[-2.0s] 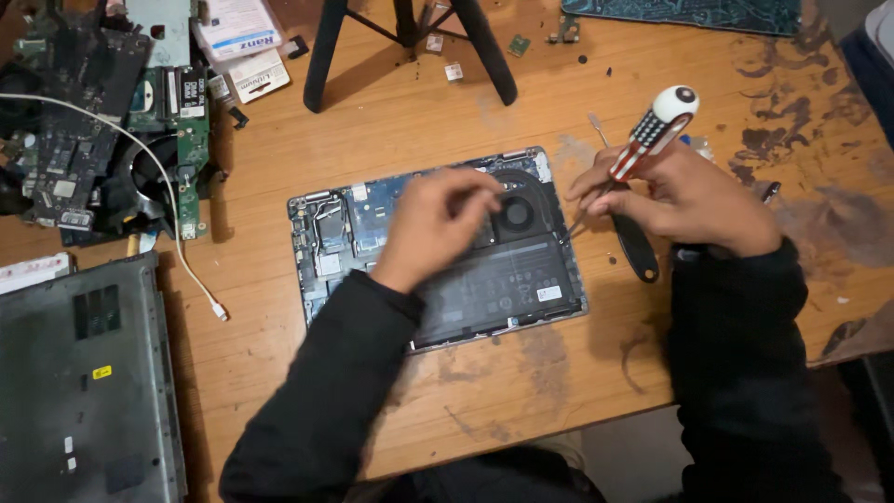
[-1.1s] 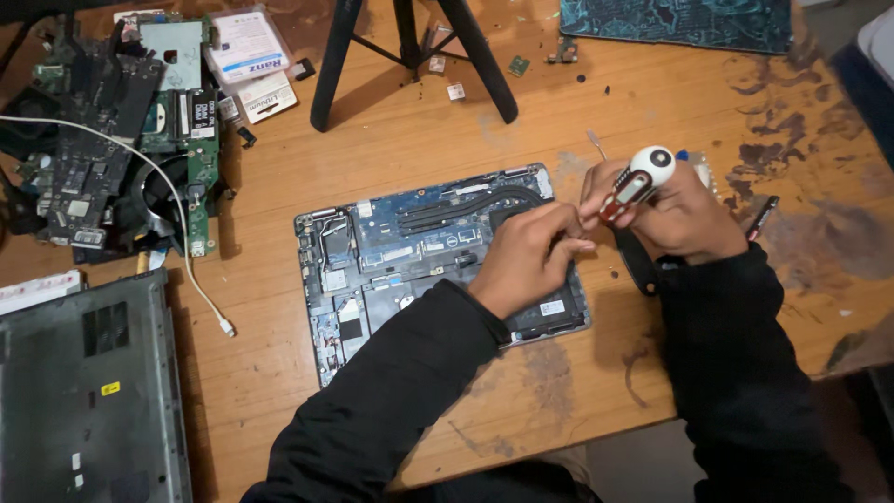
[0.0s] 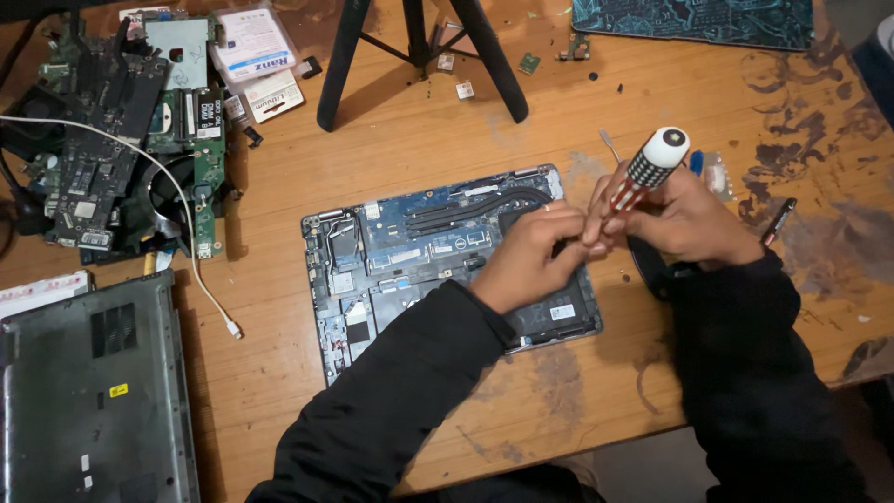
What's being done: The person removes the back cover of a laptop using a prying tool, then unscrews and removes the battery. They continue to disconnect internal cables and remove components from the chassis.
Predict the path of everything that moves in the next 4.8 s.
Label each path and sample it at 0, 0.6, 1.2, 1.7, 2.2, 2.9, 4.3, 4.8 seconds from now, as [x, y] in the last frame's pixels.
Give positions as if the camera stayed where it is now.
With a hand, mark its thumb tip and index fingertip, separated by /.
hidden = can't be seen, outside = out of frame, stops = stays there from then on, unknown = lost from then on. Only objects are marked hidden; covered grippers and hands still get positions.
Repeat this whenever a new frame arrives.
screwdriver with stars-and-stripes handle: [624, 197] [629, 200] [652, 159] [738, 123] [792, 100] [678, 104] [655, 143] [655, 143]
left hand: [606, 250]/[598, 243] [606, 257]/[574, 240] [607, 244]/[587, 232] [593, 252]/[590, 249] [621, 264]/[613, 264] [542, 351]/[552, 330] [423, 268]/[418, 265] [413, 263]/[411, 258]
right hand: [609, 228]/[608, 217] [597, 236]/[587, 221] [618, 211]/[600, 211] [679, 174]/[663, 175] [710, 139]/[694, 143] [683, 134]/[684, 144] [497, 273]/[493, 255] [474, 275]/[477, 267]

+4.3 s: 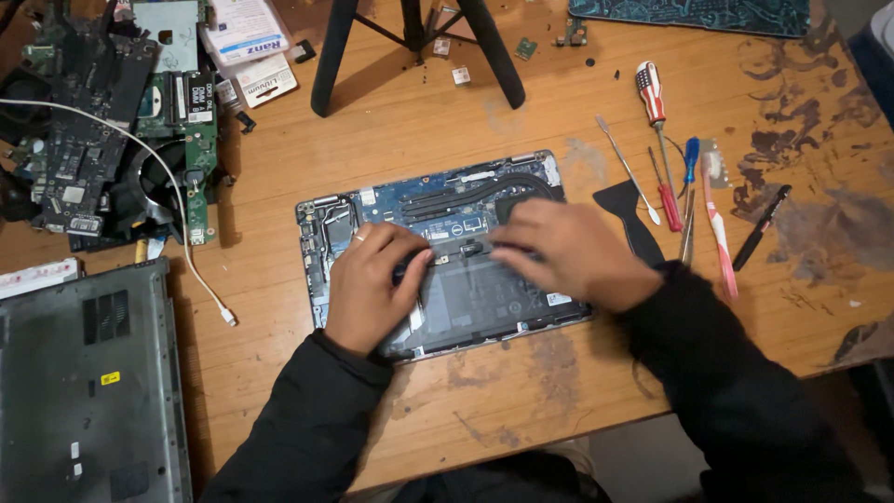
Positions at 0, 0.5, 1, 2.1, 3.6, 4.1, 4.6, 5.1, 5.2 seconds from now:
flat black laptop battery: [489, 296] [489, 296] [480, 294] [488, 251] [443, 231] stops
left hand: [426, 251]/[422, 248] [416, 246]/[414, 241] [429, 256]/[427, 252] [406, 252]/[402, 210] [346, 222]/[359, 197] [345, 223]/[358, 199] stops
right hand: [500, 257]/[495, 239] [476, 259]/[480, 251] [484, 250]/[484, 248] [541, 188]/[523, 202] [537, 202]/[506, 196] [536, 202]/[507, 207] [537, 203]/[510, 205] [531, 203]/[509, 177] [531, 202]/[508, 178]

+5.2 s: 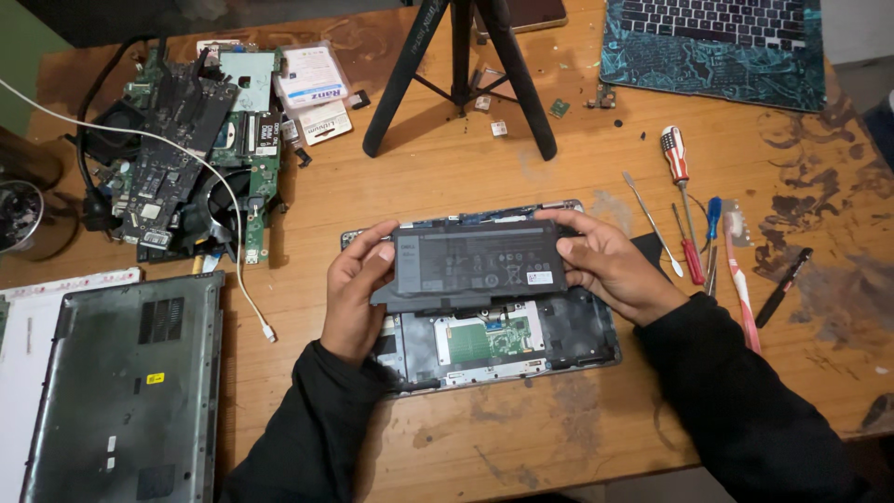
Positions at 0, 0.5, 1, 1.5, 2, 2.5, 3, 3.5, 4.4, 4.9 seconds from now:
flat black laptop battery: [475, 263] [474, 263] [485, 268] [480, 259] [480, 240] [472, 257] [481, 252] [482, 255] [498, 270] [495, 271]
left hand: [388, 252]/[396, 227] [386, 252]/[397, 234] [400, 272]/[408, 232] [413, 276]/[414, 257] [409, 267]/[405, 272] [370, 275]/[409, 256] [390, 274]/[409, 261] [401, 281]/[403, 222] [408, 275]/[416, 274] [412, 281]/[415, 281]
right hand: [559, 242]/[537, 220] [550, 273]/[532, 214] [549, 267]/[527, 231] [553, 264]/[531, 245] [552, 254]/[547, 268] [561, 249]/[528, 238] [555, 269]/[536, 245] [555, 262]/[553, 197] [566, 272]/[574, 264] [560, 264]/[569, 262]

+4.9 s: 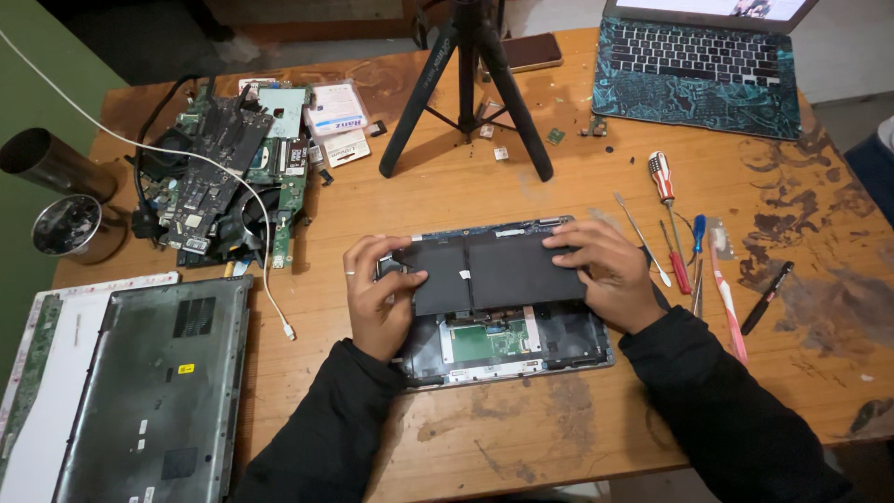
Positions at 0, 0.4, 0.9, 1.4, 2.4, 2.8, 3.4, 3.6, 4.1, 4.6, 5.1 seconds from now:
flat black laptop battery: [493, 272] [492, 273] [491, 269] [482, 266] [472, 264] [471, 269] stops
left hand: [416, 281]/[419, 280] [417, 278]/[418, 281] [417, 273]/[412, 264] [416, 270]/[410, 240] [407, 270]/[403, 232] [406, 270]/[405, 233] [402, 268]/[403, 235] [401, 269]/[406, 237] [396, 264]/[406, 240] [393, 262]/[408, 240] [399, 273]/[408, 236]
right hand: [554, 266]/[561, 264] [553, 269]/[558, 265] [556, 263]/[565, 233] [549, 258]/[546, 219] [550, 247]/[536, 219] [557, 240]/[540, 231] stops

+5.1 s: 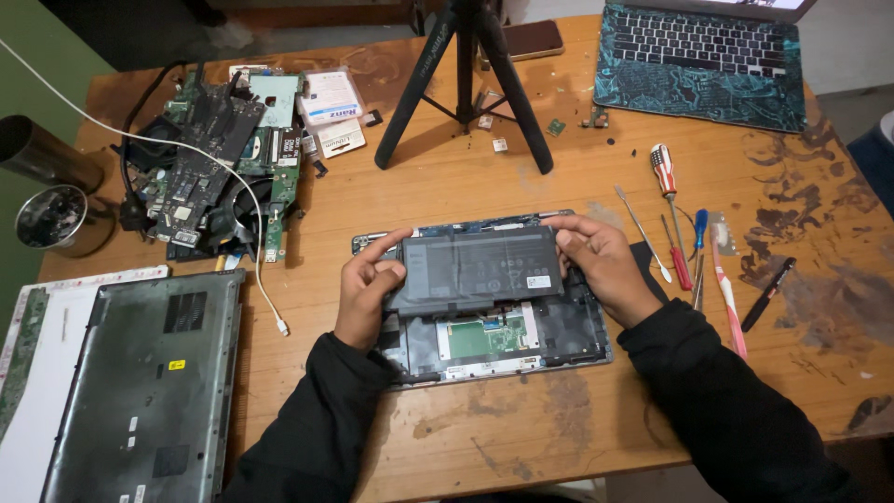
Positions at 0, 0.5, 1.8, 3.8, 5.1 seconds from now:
flat black laptop battery: [478, 270] [486, 261] [482, 260] [158, 411] [158, 411]
left hand: [401, 270]/[409, 233] [408, 277]/[416, 268] [393, 279]/[406, 276] outside [373, 272]/[353, 295]
right hand: [559, 235]/[541, 227] [565, 260]/[563, 254] [560, 273]/[562, 284] [579, 249]/[593, 246] [653, 211]/[661, 215]

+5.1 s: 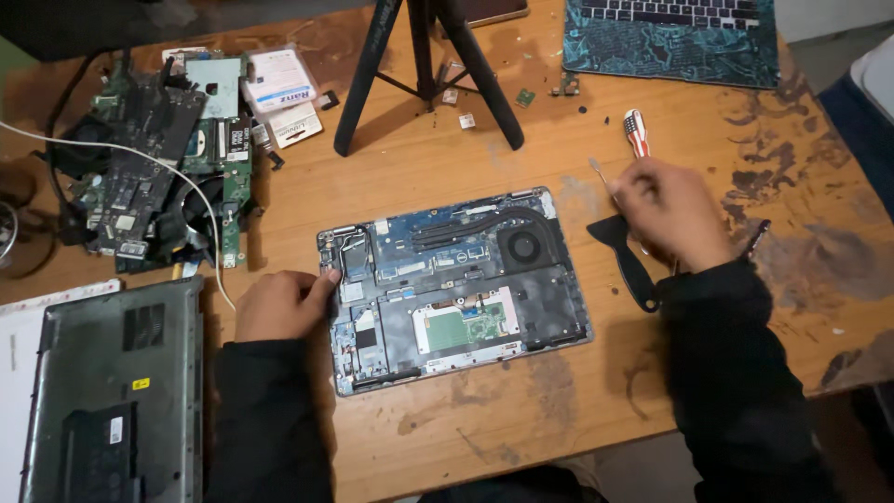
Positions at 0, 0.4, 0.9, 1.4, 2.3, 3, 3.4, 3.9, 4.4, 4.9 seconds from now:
metal tweezers: [671, 270] [671, 270] [671, 270] [697, 251] [676, 161] [655, 170] [644, 167] [647, 164] [562, 245] [501, 306]
left hand: [334, 272]/[316, 297] [336, 269]/[324, 294] [332, 265]/[322, 292] [335, 267]/[326, 291] [342, 269]/[331, 298] [345, 272]/[330, 303] [357, 286]/[333, 311] [358, 289]/[331, 319] [358, 289]/[338, 316] [321, 305]/[308, 331]
right hand: [619, 188]/[627, 191] [667, 183]/[673, 177] [682, 221]/[706, 239] [718, 191]/[722, 192] [710, 141]/[713, 145] [659, 156]/[657, 157] [629, 172]/[645, 175] [625, 170]/[636, 160] [543, 246]/[556, 237] [484, 316]/[494, 305]

